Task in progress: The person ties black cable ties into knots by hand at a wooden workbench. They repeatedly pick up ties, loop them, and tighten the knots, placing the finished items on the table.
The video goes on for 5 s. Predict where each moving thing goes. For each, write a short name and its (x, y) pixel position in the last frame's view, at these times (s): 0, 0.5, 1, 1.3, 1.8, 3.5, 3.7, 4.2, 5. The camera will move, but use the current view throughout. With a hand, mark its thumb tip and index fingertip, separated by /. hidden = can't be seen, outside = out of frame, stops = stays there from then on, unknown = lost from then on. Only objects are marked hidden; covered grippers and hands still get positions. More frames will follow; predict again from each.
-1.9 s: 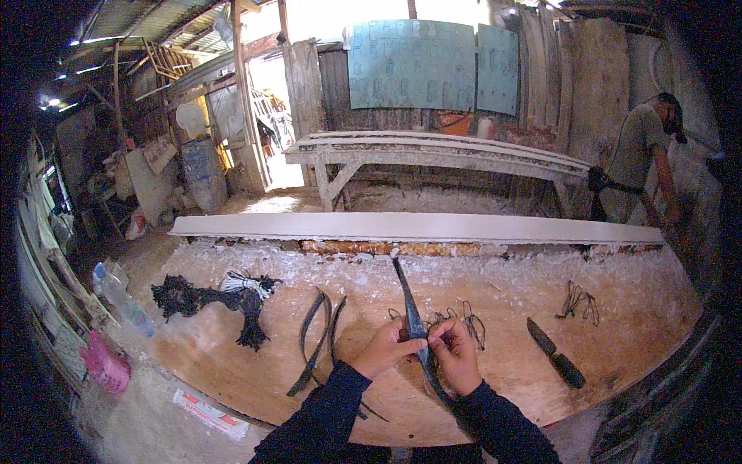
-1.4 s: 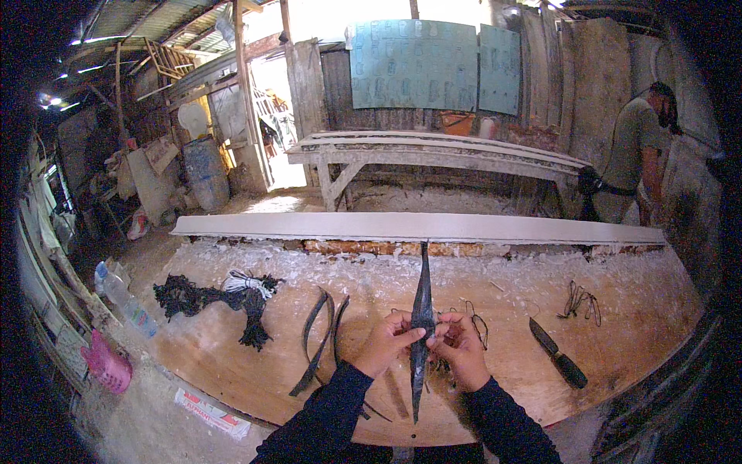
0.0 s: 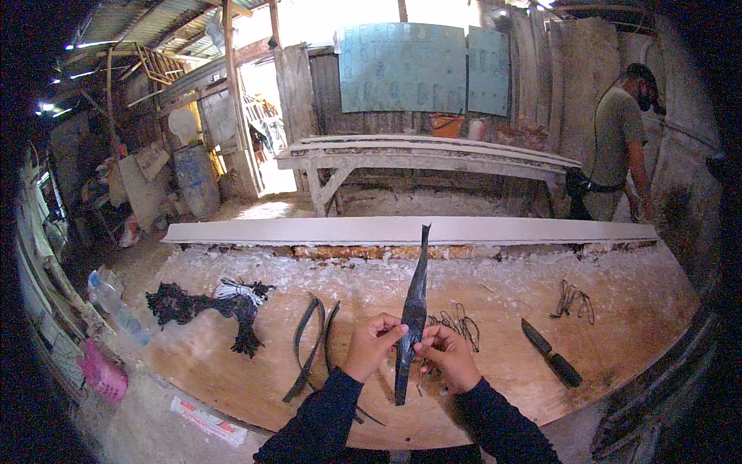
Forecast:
wide black plastic strip: (413, 318) (418, 311) (416, 310) (419, 303) (412, 302) (407, 318) (411, 329) (390, 324) (409, 357)
left hand: (406, 328)/(403, 328) (417, 343)/(414, 338) (408, 332)/(404, 335) (418, 343)/(413, 336) (407, 333)/(401, 334) (407, 343)/(406, 336) (411, 341)/(412, 335) (392, 329)/(394, 320) (410, 334)/(408, 336)
right hand: (419, 346)/(422, 338) (428, 338)/(432, 337) (418, 347)/(422, 346) (423, 338)/(429, 340) (419, 344)/(421, 335) (408, 353)/(413, 345) (411, 354)/(419, 348) (404, 373)/(403, 351) (410, 358)/(419, 351)

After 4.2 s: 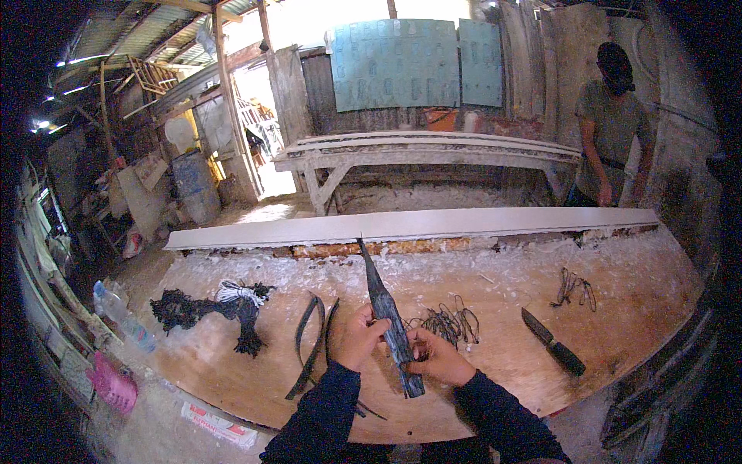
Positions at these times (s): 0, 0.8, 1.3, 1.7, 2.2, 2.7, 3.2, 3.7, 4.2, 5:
wide black plastic strip: (388, 319) (408, 351) (414, 359) (417, 364) (417, 364) (408, 348) (409, 351) (411, 354) (415, 354) (407, 350)
left hand: (390, 323)/(392, 315) (408, 328)/(407, 330) (410, 331)/(407, 340) (415, 338)/(414, 346) (414, 338)/(414, 346) (401, 321)/(401, 328) (414, 338)/(415, 332) (413, 340)/(414, 335) (415, 339)/(416, 335) (408, 335)/(414, 332)
right hand: (404, 367)/(402, 346) (409, 352)/(418, 345) (427, 330)/(429, 332) (427, 328)/(435, 336) (456, 305)/(443, 324) (414, 341)/(417, 341) (420, 338)/(419, 339) (419, 341)/(422, 339) (421, 340)/(426, 336) (419, 340)/(420, 342)

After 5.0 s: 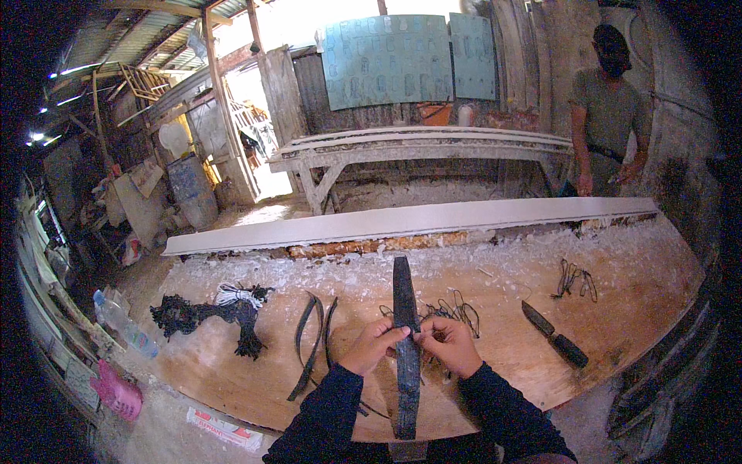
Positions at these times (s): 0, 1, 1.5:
wide black plastic strip: (407, 347) (318, 302) (268, 315)
thin black plastic strand: hidden (411, 331) (433, 329)
left hand: (408, 332)/(413, 328) (298, 289)/(305, 288) (241, 297)/(248, 293)
right hand: (419, 337)/(420, 338) (421, 343)/(429, 339) (437, 332)/(445, 330)

